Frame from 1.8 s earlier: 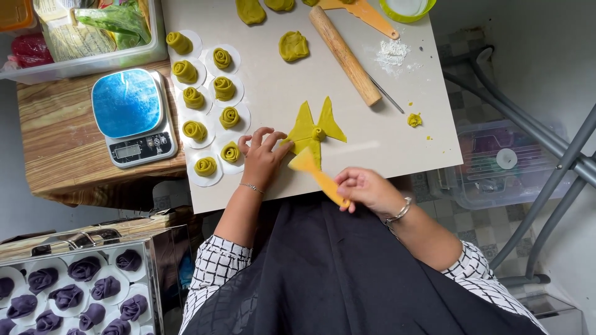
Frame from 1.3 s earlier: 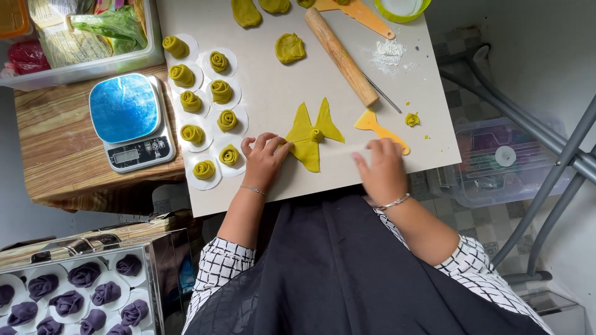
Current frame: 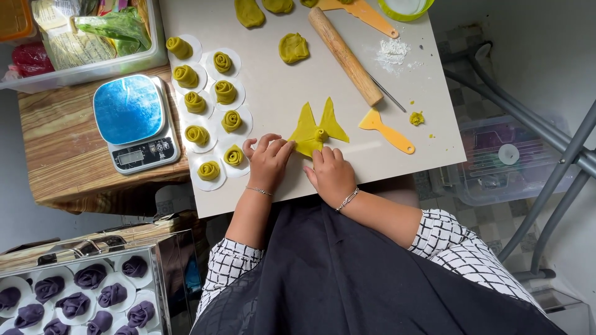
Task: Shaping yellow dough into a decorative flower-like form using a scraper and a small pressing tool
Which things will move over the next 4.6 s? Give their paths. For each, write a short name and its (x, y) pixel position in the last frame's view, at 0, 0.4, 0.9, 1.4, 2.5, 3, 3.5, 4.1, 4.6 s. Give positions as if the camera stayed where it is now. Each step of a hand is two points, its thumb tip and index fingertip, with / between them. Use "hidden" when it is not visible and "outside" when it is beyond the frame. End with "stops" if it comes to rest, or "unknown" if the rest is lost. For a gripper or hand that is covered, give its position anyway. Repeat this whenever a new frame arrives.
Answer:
left hand: (291, 145)/(293, 145) (292, 145)/(294, 145) (295, 146)/(298, 145) (309, 144)/(313, 141) (295, 159)/(301, 163) (288, 162)/(294, 162) (283, 164)/(289, 165) (305, 181)/(305, 165) (334, 168)/(324, 144)
right hand: (310, 165)/(318, 157) (320, 164)/(323, 159) (334, 157)/(333, 154) (336, 157)/(338, 149) (338, 165)/(331, 166) (337, 166)/(333, 167) (343, 169)/(337, 171) (354, 175)/(343, 173) (401, 118)/(401, 110)

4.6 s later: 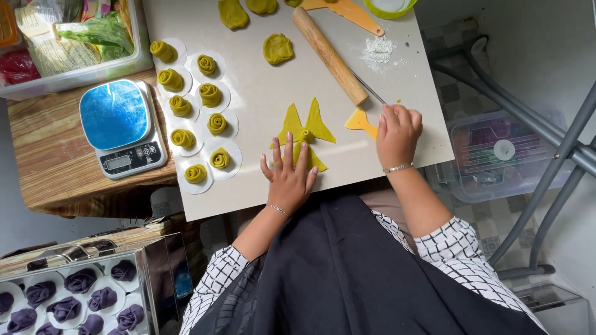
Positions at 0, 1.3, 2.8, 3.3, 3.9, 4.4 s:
thin metal rod: (372, 92) (377, 75) (304, 143) stops
right hand: (383, 116)/(384, 108) (402, 97)/(404, 99) (335, 148)/(336, 149) (337, 152)/(326, 147) stops

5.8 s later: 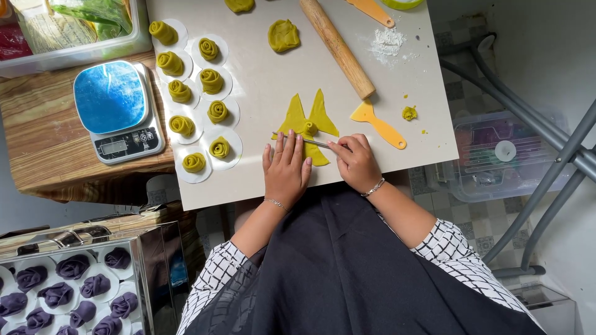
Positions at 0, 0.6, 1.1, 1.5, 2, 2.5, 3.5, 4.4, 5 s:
left hand: (310, 159)/(302, 137) (308, 159)/(300, 138) (305, 160)/(300, 142) (310, 159)/(301, 137) (304, 162)/(299, 146) (307, 159)/(299, 138) (289, 162)/(286, 137) (298, 168)/(293, 142) (294, 167)/(293, 150)

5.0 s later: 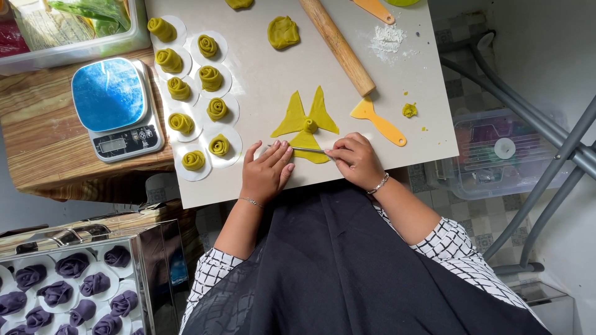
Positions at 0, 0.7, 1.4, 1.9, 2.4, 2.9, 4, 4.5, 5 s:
thin metal rod: (303, 149) (305, 132) (304, 136) (303, 140) (304, 142) (303, 144) (302, 147) stops
left hand: (294, 165)/(294, 148) (300, 158)/(287, 129) (304, 157)/(298, 133) (301, 158)/(296, 139) (306, 160)/(303, 140) (308, 162)/(301, 143) (315, 167)/(302, 146) (318, 169)/(305, 143) (311, 170)/(304, 147)
right hand: (334, 153)/(328, 154) (339, 141)/(327, 137) (340, 142)/(327, 139) (336, 148)/(325, 147) (335, 151)/(327, 151) (335, 151)/(326, 149) (334, 155)/(326, 156) stops

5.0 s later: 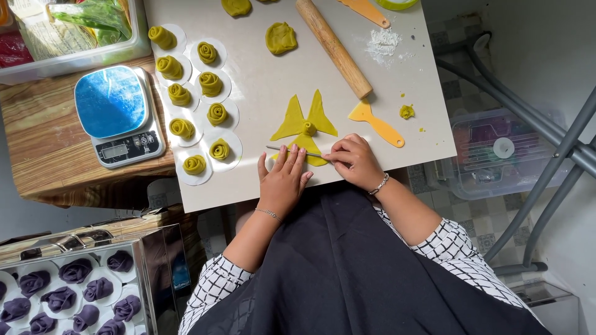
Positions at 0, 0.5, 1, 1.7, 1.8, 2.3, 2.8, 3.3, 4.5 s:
thin metal rod: (301, 153) (301, 154) (301, 155) (301, 158) (301, 159) (300, 161) (300, 163) (302, 159) (303, 141)
left hand: (311, 173)/(303, 150) (309, 176)/(303, 154) (315, 176)/(303, 156) (314, 184)/(305, 157) (312, 184)/(305, 158) (310, 184)/(305, 161) (307, 188)/(304, 166) (314, 189)/(303, 159) (313, 163)/(309, 140)
right hand: (332, 160)/(325, 159) (332, 163)/(324, 163) (336, 162)/(325, 157) (337, 166)/(328, 166) (336, 167)/(328, 167) (336, 170)/(327, 170) (334, 173)/(327, 170) (336, 161)/(330, 156) (340, 155)/(326, 150)

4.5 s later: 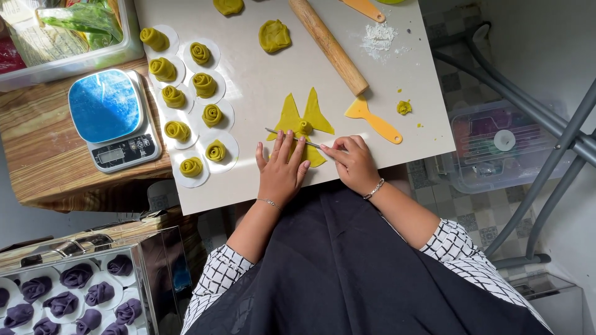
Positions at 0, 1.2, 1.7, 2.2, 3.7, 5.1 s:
thin metal rod: (298, 140) (297, 149) (296, 154) (296, 156) (296, 165) (312, 121)
left hand: (309, 162)/(304, 139) (311, 170)/(304, 147) (306, 177)/(300, 155) (310, 179)/(300, 154) (305, 188)/(296, 167) (298, 121)/(296, 108)
right hand: (336, 154)/(322, 148) (335, 155)/(324, 152) (334, 161)/(324, 160) (334, 163)/(325, 162) (333, 169)/(327, 167) (346, 145)/(335, 140)

